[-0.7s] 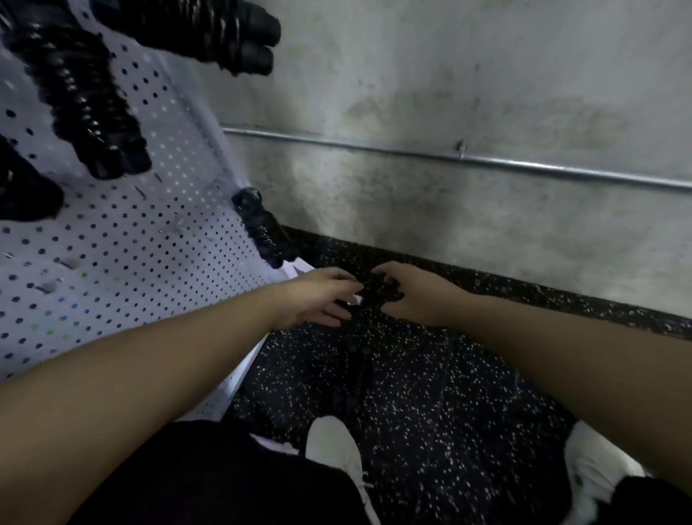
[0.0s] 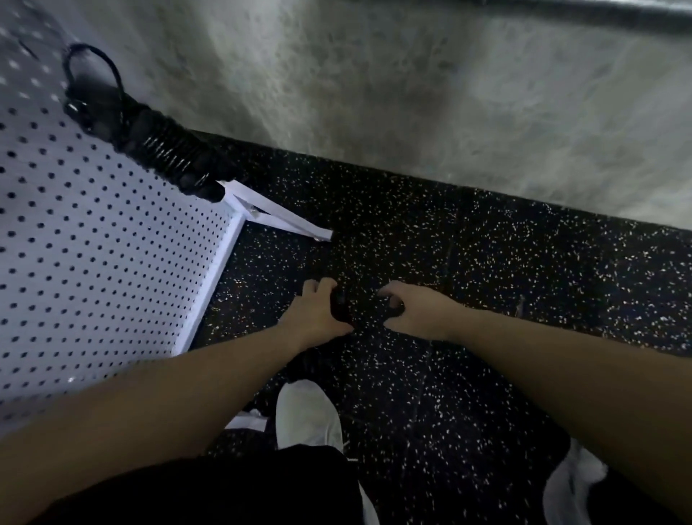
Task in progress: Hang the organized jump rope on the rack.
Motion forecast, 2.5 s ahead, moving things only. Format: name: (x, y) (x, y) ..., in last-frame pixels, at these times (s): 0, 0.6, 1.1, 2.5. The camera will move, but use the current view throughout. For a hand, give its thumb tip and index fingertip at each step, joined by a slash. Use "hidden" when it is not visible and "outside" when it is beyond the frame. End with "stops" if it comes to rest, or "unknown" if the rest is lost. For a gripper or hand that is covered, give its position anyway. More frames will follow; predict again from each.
coiled black jump rope: (346, 312) (348, 278) (336, 206) (107, 213)
left hand: (354, 328)/(335, 284) (362, 298)/(324, 224) (360, 253)/(286, 130) (144, 240)/(113, 210)
right hand: (384, 320)/(377, 291) (362, 271)/(370, 262) (323, 220)/(342, 187) (123, 242)/(128, 180)

